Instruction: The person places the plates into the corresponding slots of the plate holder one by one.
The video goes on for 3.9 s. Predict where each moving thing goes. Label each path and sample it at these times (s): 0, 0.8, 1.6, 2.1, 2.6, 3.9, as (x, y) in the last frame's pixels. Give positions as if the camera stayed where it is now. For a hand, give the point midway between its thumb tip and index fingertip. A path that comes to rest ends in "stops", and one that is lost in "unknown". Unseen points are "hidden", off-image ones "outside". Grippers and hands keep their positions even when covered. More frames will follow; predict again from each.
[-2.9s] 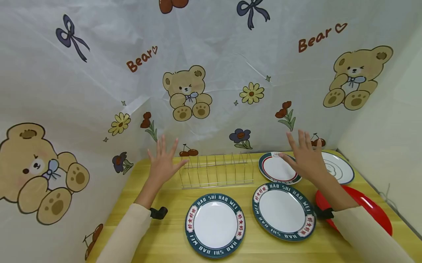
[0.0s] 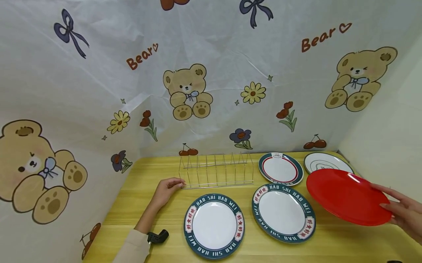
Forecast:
red plate: (349, 197) (283, 194) (233, 165) (212, 158) (200, 157) (193, 160)
right hand: (380, 196) (310, 177) (256, 151) (225, 147) (207, 146) (191, 147)

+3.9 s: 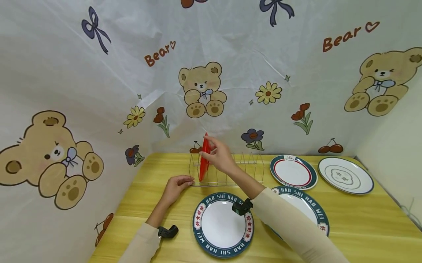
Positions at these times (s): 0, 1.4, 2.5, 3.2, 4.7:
white plate with teal lettered rim: (298, 214) (298, 214) (298, 214) (298, 214) (292, 220)
right hand: (203, 145) (224, 162) (268, 185) (309, 185) (312, 200)

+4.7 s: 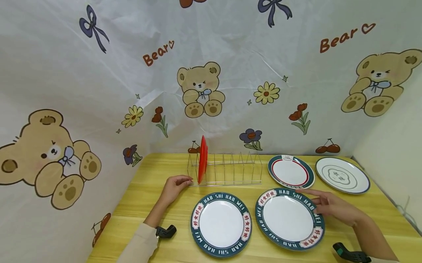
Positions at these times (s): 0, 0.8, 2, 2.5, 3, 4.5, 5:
white plate with teal lettered rim: (289, 218) (289, 215) (270, 181) (252, 163) (246, 157) (216, 156) (211, 154)
right hand: (309, 200) (310, 198) (299, 170) (278, 153) (266, 149) (224, 148) (213, 147)

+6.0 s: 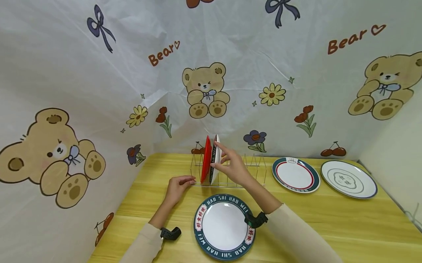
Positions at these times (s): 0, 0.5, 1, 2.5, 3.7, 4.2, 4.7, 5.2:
white plate with teal lettered rim: (224, 226) (224, 226) (224, 226) (224, 226) (230, 227) (232, 221) (237, 216) (242, 204)
right hand: (216, 153) (226, 166) (235, 183) (244, 210) (248, 208) (248, 198) (252, 192) (260, 182)

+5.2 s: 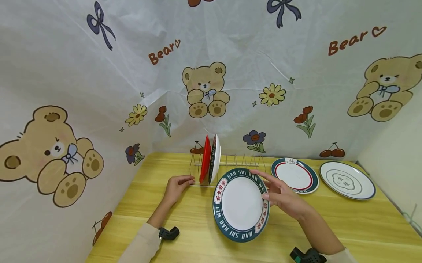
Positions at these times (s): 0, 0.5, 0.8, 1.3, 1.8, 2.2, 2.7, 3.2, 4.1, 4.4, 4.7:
white plate with teal lettered rim: (241, 205) (245, 189) (246, 182) (241, 171) (233, 162) (228, 158) (224, 158) stops
right hand: (260, 183) (264, 174) (265, 171) (258, 161) (245, 152) (234, 149) (226, 149) (225, 148) (242, 152) (258, 153) (276, 152)

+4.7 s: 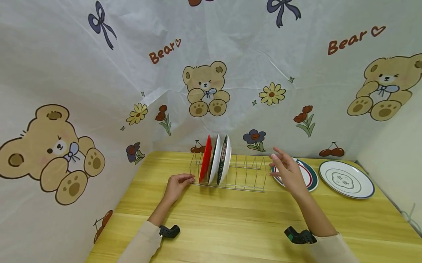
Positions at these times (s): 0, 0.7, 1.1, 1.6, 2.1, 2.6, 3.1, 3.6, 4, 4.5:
right hand: (275, 151) (304, 150) (320, 153) (325, 164) (322, 172) (318, 176) (316, 178) (313, 176) (311, 170) (315, 160)

